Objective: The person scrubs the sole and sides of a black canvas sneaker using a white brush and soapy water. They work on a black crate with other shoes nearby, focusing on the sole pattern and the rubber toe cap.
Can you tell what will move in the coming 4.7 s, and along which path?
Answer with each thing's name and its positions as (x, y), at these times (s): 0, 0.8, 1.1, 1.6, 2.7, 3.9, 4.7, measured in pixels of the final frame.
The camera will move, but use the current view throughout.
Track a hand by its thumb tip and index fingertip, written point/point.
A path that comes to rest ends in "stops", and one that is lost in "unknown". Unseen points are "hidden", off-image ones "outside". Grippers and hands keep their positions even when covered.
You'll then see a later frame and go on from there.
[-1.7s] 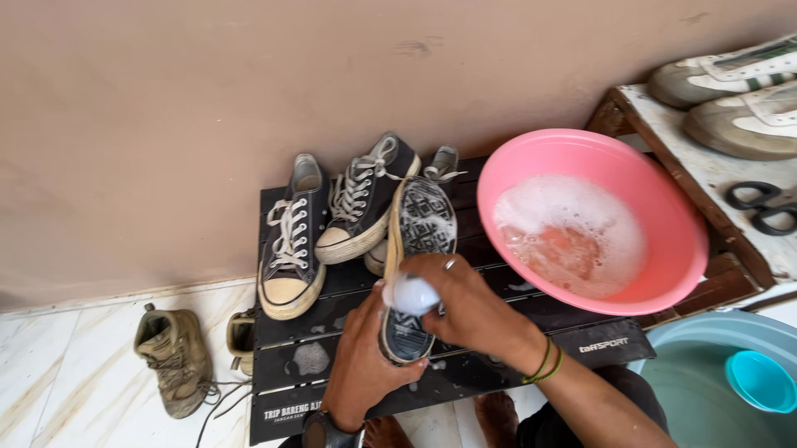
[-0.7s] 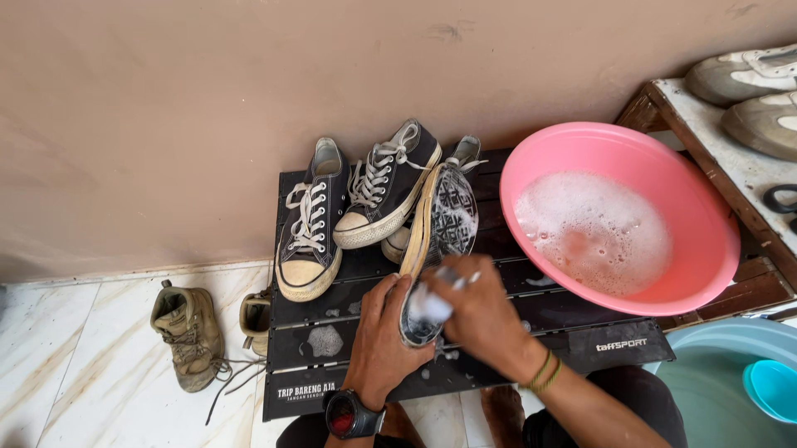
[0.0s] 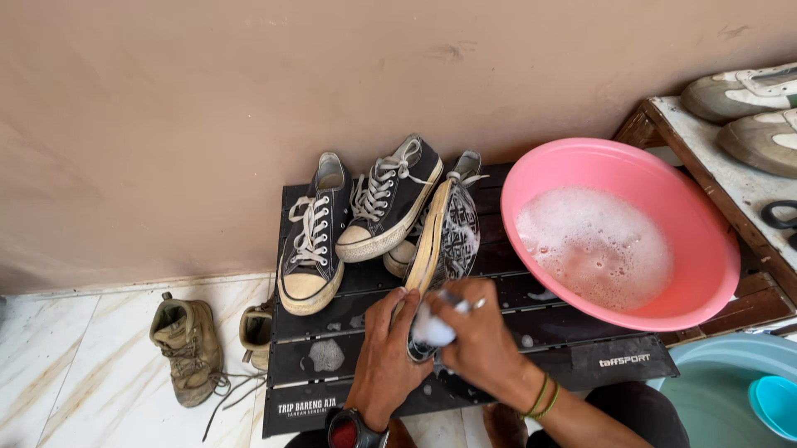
black canvas sneaker: (445, 261) (443, 262) (444, 266) (450, 287) (460, 284) stops
white scrub brush: (435, 324) (440, 309) (452, 318) (472, 323) (432, 356) (438, 315) (430, 324)
left hand: (432, 355)/(415, 291) (421, 360)/(413, 300) (424, 358)/(412, 296) (437, 374)/(418, 305) (426, 351)/(430, 299) (429, 367)/(424, 306) (426, 369)/(421, 304)
right hand: (449, 321)/(433, 295) (438, 331)/(456, 307) (430, 343)/(444, 323) (463, 319)/(492, 336) (429, 348)/(455, 359) (451, 297)/(464, 323) (443, 303)/(456, 332)

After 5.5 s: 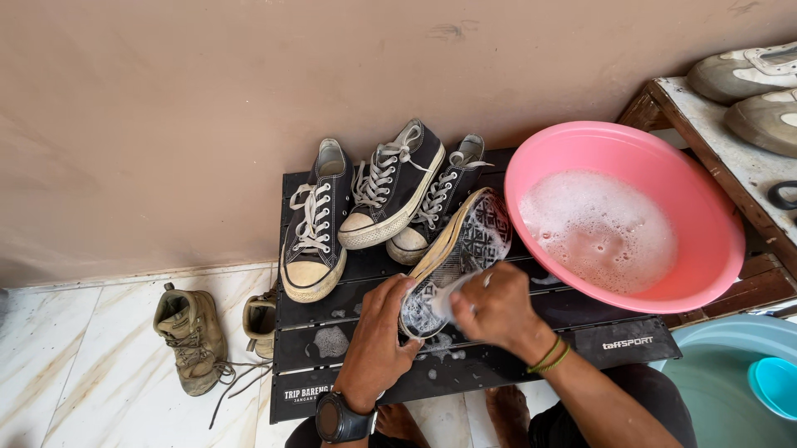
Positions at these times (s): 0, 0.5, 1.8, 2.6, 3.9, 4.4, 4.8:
white scrub brush: (451, 300) (427, 331) (444, 291) (445, 290) (431, 323) (446, 291) (447, 290)
right hand: (460, 297)/(473, 314) (423, 330)/(455, 342) (438, 294)/(463, 307) (437, 281)/(466, 301) (421, 316)/(459, 327) (433, 280)/(469, 305) (437, 281)/(467, 309)

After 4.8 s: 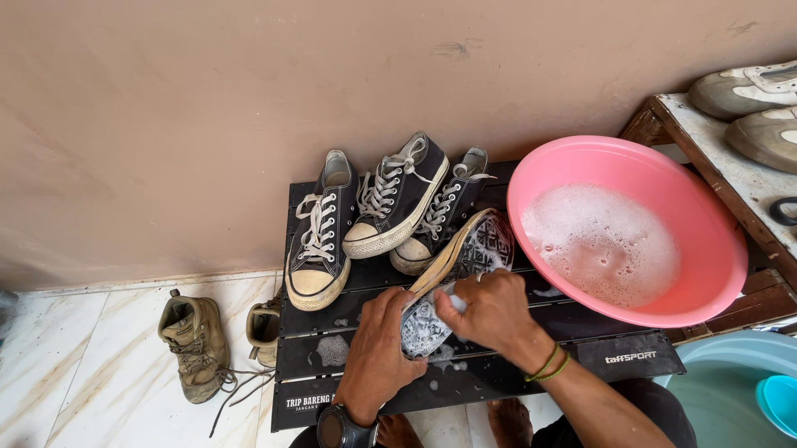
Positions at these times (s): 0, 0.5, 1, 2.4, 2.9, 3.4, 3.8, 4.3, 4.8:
black canvas sneaker: (453, 277) (455, 280) (456, 279) (463, 280) (449, 286) (445, 290) (441, 292) stops
white scrub brush: (451, 300) (434, 328) (435, 304) (460, 306) (458, 296) (432, 329) (440, 307) (430, 322) (444, 301)
left hand: (426, 362)/(412, 296) (422, 357)/(409, 290) (438, 366)/(417, 294) (443, 373)/(429, 297) (431, 365)/(415, 296) (419, 349)/(410, 297) (420, 366)/(410, 299) stops
right hand: (441, 291)/(471, 319) (421, 320)/(455, 344) (433, 287)/(464, 316) (450, 298)/(471, 324) (451, 288)/(480, 312) (413, 351)/(448, 352) (439, 295)/(458, 322) (421, 314)/(447, 335) (441, 283)/(462, 317)

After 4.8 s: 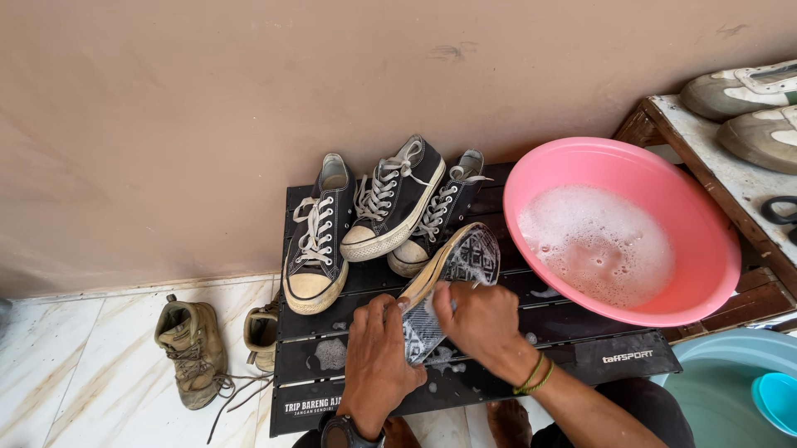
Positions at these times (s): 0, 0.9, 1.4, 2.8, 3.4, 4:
black canvas sneaker: (436, 294) (435, 293) (432, 300) (416, 306) (402, 320) (402, 321)
white scrub brush: (442, 302) (436, 311) (444, 303) (443, 300) (445, 309) (458, 288)
right hand: (438, 285)/(459, 319) (438, 298)/(456, 328) (446, 296)/(470, 327) (451, 283)/(473, 313) (427, 325)/(449, 299) (461, 312)/(453, 258)

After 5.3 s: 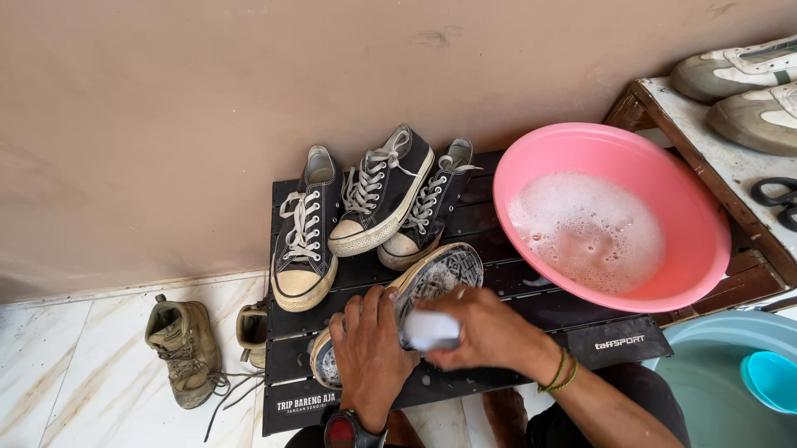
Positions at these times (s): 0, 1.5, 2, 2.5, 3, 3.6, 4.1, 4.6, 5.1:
black canvas sneaker: (398, 315) (396, 316) (391, 319) (392, 320) (387, 322) stops
white scrub brush: (430, 330) (456, 272) (448, 288) (465, 265) (440, 295) (442, 293) (462, 263) (447, 289) (455, 275)
left hand: (420, 352)/(392, 291) (414, 355)/(391, 293) (404, 361)/(382, 297) (422, 355)/(395, 283) (416, 357)/(396, 284) stops
right hand: (429, 356)/(414, 310) (441, 290)/(462, 245) (434, 307)/(448, 261) (452, 278)/(469, 244) (430, 314)/(437, 265) (432, 317)/(437, 267) (448, 279)/(463, 237) (440, 314)/(441, 264) (444, 295)/(454, 249)

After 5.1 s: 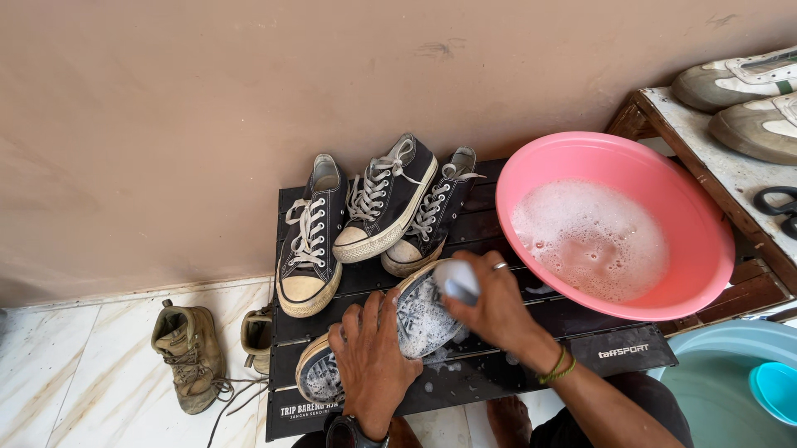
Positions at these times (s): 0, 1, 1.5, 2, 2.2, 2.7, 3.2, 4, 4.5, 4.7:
white scrub brush: (457, 281) (461, 274) (459, 278) (433, 317) (446, 298) (446, 317) (445, 308) (442, 303) (440, 329) (446, 299)
left hand: (416, 367)/(397, 294) (415, 366)/(396, 292) (412, 367)/(393, 294) (430, 357)/(399, 287) (429, 363)/(396, 290) (427, 364)/(394, 289) (426, 364)/(395, 290) (427, 361)/(396, 289) (428, 353)/(394, 289) (425, 366)/(396, 289)
right hand: (446, 302)/(456, 255) (447, 291)/(462, 249) (447, 296)/(457, 251) (428, 342)/(421, 291) (463, 317)/(438, 276) (462, 325)/(424, 310) (452, 326)/(430, 294) (437, 313)/(456, 317) (429, 342)/(457, 346) (440, 309)/(464, 324)

